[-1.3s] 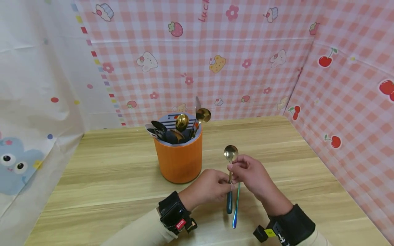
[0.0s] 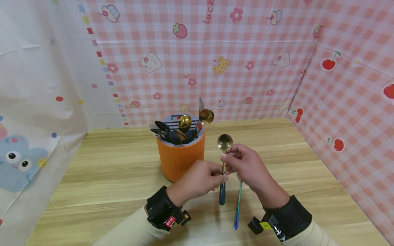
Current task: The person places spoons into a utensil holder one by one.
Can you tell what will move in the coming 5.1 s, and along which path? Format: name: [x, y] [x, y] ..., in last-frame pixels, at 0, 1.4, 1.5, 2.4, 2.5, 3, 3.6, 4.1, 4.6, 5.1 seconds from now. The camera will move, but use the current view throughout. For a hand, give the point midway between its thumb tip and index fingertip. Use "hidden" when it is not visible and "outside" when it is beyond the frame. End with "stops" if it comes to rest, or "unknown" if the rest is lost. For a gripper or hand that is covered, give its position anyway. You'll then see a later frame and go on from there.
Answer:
gold spoon with dark green handle: [223, 170] [201, 137] [199, 134] [176, 102] [175, 105] [174, 126] hidden hidden hidden hidden
left hand: [223, 177] [203, 149] [201, 146] [181, 112] [180, 112] [172, 120] [181, 123] [206, 138] [223, 162] [231, 182]
right hand: [220, 154] [198, 124] [196, 120] [174, 89] [172, 93] [172, 114] [180, 110] [200, 121] [216, 142] [228, 164]

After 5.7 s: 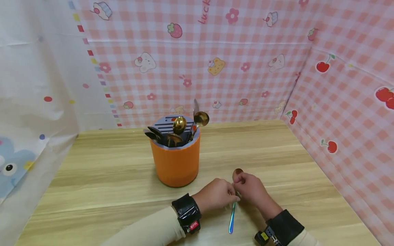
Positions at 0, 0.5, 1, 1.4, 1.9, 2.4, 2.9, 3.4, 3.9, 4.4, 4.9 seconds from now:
iridescent rainbow spoon: [235, 202] [235, 201] [234, 201] [234, 201] [233, 201] [231, 198] [228, 193] [227, 185] [225, 177] [220, 167] [210, 148]
left hand: [234, 197] [233, 202] [232, 205] [229, 202] [228, 203] [229, 203] [227, 198] [225, 191] [224, 183] [220, 173] [213, 159]
right hand: [233, 181] [235, 183] [234, 184] [234, 187] [232, 187] [227, 182] [226, 177] [226, 169] [225, 161] [220, 149] [213, 131]

